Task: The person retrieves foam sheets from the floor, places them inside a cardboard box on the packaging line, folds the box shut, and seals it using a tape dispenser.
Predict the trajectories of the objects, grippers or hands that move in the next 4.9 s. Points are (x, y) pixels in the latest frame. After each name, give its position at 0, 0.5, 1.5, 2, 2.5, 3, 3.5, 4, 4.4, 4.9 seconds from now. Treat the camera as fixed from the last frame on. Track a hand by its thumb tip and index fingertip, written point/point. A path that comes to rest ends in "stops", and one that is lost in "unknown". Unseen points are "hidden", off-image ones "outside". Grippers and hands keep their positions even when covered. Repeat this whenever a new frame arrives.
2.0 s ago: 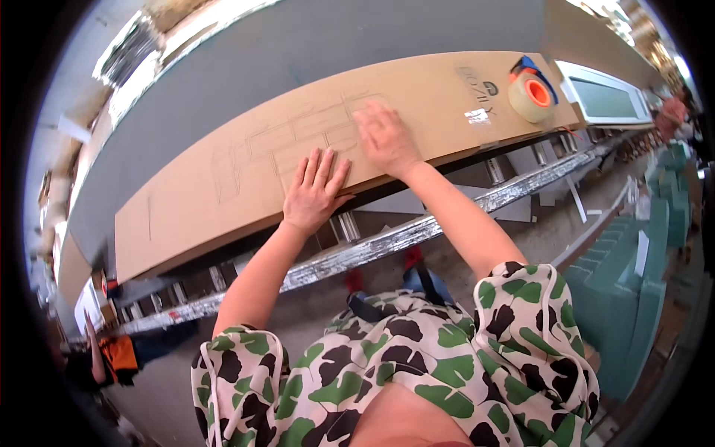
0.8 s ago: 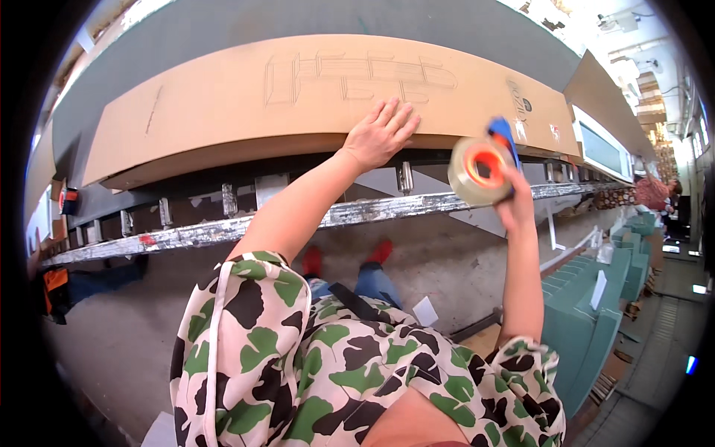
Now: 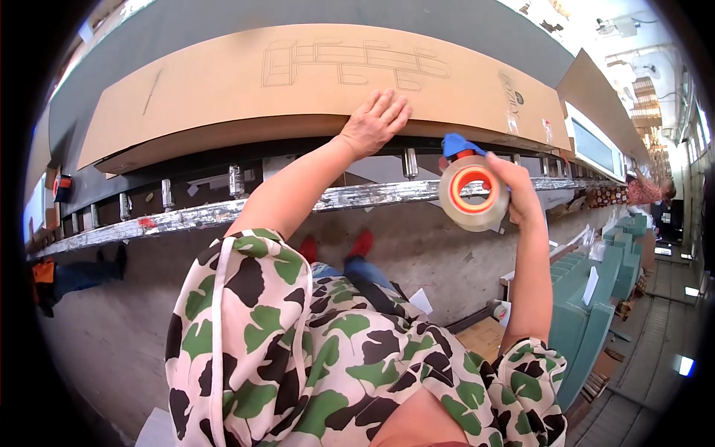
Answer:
blue and orange tape dispenser with clear tape roll: (473, 188) (503, 176) (474, 113) (462, 128) (446, 182) (445, 201) (414, 219) (262, 93) (264, 140) (264, 197)
long brown Dozily cardboard box: (335, 87) (342, 81) (338, 79) (335, 74) (315, 86) (291, 91) (273, 86) (241, 95) (238, 95) (224, 97)
left hand: (393, 127)/(408, 109) (378, 126)/(390, 104) (457, 104)/(448, 96) (438, 106)/(441, 99) (418, 118)/(414, 103) (352, 138)/(356, 91) (315, 133)/(320, 99) (306, 132)/(315, 107) (297, 132)/(305, 108) (283, 133)/(282, 127)
right hand: (486, 162)/(476, 162) (519, 157)/(493, 149) (508, 132)/(493, 127) (497, 141)/(482, 139) (464, 202)/(434, 192) (472, 202)/(441, 192) (465, 207)/(436, 189) (301, 60)/(344, 54) (301, 111)/(335, 105) (296, 204)/(328, 172)

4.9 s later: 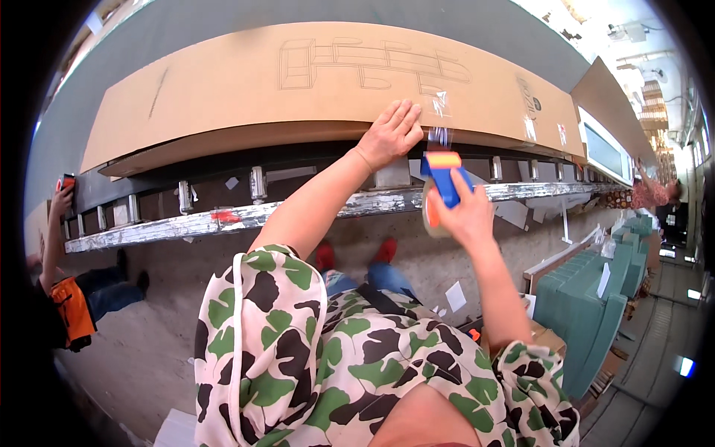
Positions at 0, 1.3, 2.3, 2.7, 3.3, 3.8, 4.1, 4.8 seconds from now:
blue and orange tape dispenser with clear tape roll: (442, 190) (472, 91) (320, 47) (320, 47) (320, 47) (320, 47) (320, 47) (279, 164)
long brown Dozily cardboard box: (346, 84) (336, 85) (293, 81) (278, 79) (268, 86) (257, 93) (244, 88) (212, 102)
left hand: (410, 131)/(411, 125) (352, 154)/(344, 112) (206, 167)/(200, 153) (227, 148)/(211, 100) (214, 152)/(207, 113) (206, 161)/(198, 127) (206, 157)/(196, 123) (194, 154)/(183, 125)
right hand: (431, 198)/(456, 172) (481, 68)/(462, 66) (266, 143)/(240, 102) (252, 142)/(228, 105) (222, 52)/(236, 27) (218, 53)/(227, 46) (443, 59)/(474, 39) (355, 173)/(360, 155)

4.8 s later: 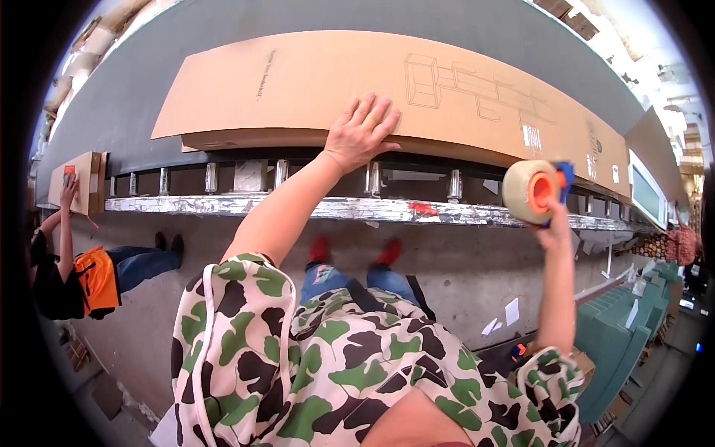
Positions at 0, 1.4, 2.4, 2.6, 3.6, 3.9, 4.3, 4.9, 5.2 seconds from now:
blue and orange tape dispenser with clear tape roll: (536, 190) (350, 190) (354, 253) (321, 253) (288, 93) (317, 83) (222, 100) stops
long brown Dozily cardboard box: (436, 103) (403, 98) (383, 94) (364, 90) (264, 92) (248, 85) (247, 89) (228, 100) (200, 108)
left hand: (397, 144)/(397, 111) (359, 141)/(364, 116) (304, 140)/(304, 104) (244, 142)/(236, 105) (213, 142)/(211, 124) (207, 145)/(203, 128) (200, 146)/(196, 130) (181, 157)/(170, 146) (174, 164)/(164, 154)
right hand: (541, 201)/(536, 186) (370, 182)/(398, 162) (379, 234)/(389, 207) (349, 237)/(363, 210) (348, 67)/(355, 68) (353, 70)/(385, 74) (216, 91)/(221, 67) (201, 64)/(214, 54) (182, 115)/(182, 93)

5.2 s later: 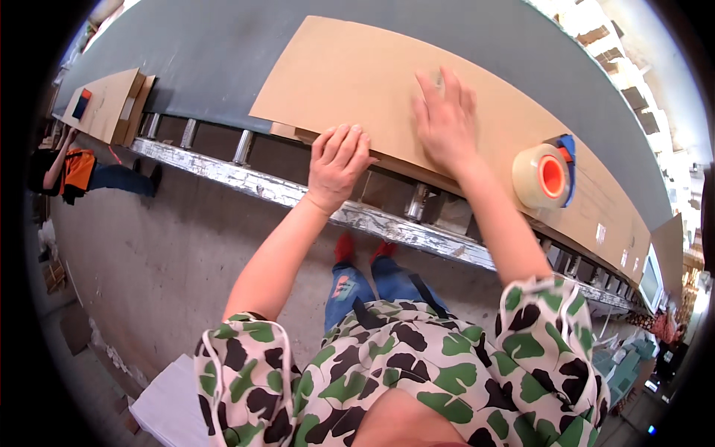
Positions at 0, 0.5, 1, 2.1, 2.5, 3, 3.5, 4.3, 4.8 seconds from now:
blue and orange tape dispenser with clear tape roll: (545, 174) (545, 174) (518, 199) (344, 219) (353, 201) (343, 240) (222, 92) (257, 163) (313, 210)
long brown Dozily cardboard box: (516, 151) (561, 180) (518, 163) (470, 143) (485, 148) (475, 149) (437, 122) (461, 122) (490, 131)
left hand: (372, 158)/(367, 138) (384, 165)/(405, 131) (381, 156)/(397, 129) (336, 144)/(352, 126) (373, 151)/(377, 120) (330, 143)/(337, 109) (268, 121)/(276, 103) (257, 118)/(262, 102) (273, 119)/(261, 86)
right hand: (418, 103)/(428, 73) (530, 148)/(549, 133) (522, 210)/(523, 205) (333, 213)/(370, 198) (348, 176)/(373, 173) (346, 232)/(368, 212) (221, 66)/(261, 52) (253, 143)/(279, 143) (328, 221)/(343, 179)

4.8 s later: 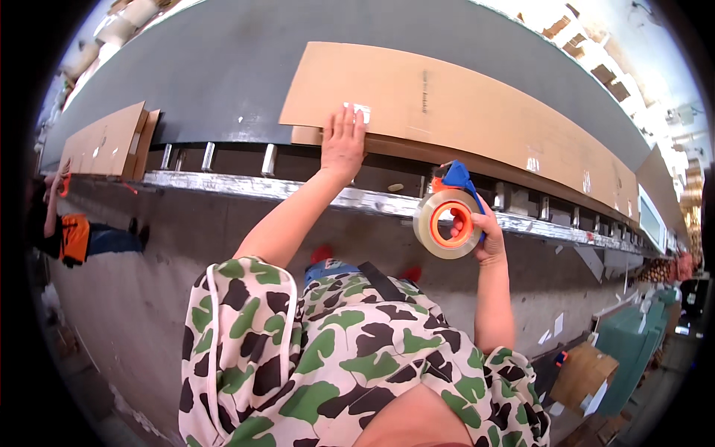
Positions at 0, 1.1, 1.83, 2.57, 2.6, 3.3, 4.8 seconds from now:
blue and orange tape dispenser with clear tape roll: (450, 216) (486, 188) (424, 152) (398, 156) (393, 156) (578, 206) (629, 226)
long brown Dozily cardboard box: (525, 136) (477, 128) stops
left hand: (363, 145)/(359, 113) (437, 156)/(451, 171) (287, 122)/(283, 127) (303, 94)/(267, 111) (298, 95)/(263, 113) (535, 150)/(506, 164) (586, 175)/(572, 170)
right hand: (473, 219)/(461, 188) (501, 216)/(494, 181) (439, 176)/(422, 143) (411, 176)/(404, 162) (412, 177)/(404, 164) (593, 228)/(592, 208) (620, 233)/(621, 220)

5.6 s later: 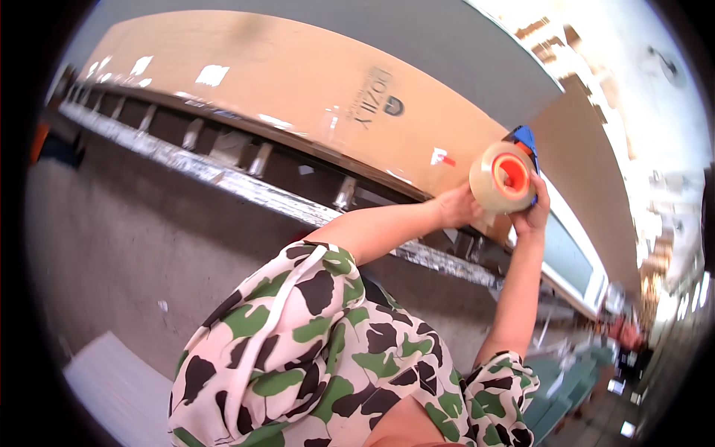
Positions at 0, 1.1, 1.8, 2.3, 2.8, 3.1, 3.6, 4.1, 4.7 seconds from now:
blue and orange tape dispenser with clear tape roll: (506, 173) (223, 180) (223, 180) (223, 180) (223, 180) (223, 180) (201, 154) (245, 261) (200, 287)
long brown Dozily cardboard box: (240, 73) (242, 51) (197, 94) (198, 81) (195, 83) (196, 83) (181, 57) (175, 70) (169, 81)
left hand: (464, 222)/(476, 205) (210, 80)/(185, 89) (172, 285)/(183, 278) (188, 253)/(175, 228) (193, 259)/(165, 229) (198, 256)/(175, 218) (195, 262)/(170, 228) (187, 258)/(173, 221) (168, 261)/(150, 225)
right hand: (532, 175)/(522, 167) (437, 171)/(431, 172) (257, 271)/(259, 222) (255, 247)/(244, 212) (244, 258)/(242, 249) (206, 250)/(214, 256) (184, 170)/(214, 180) (218, 283)/(243, 256) (175, 296)/(187, 269)

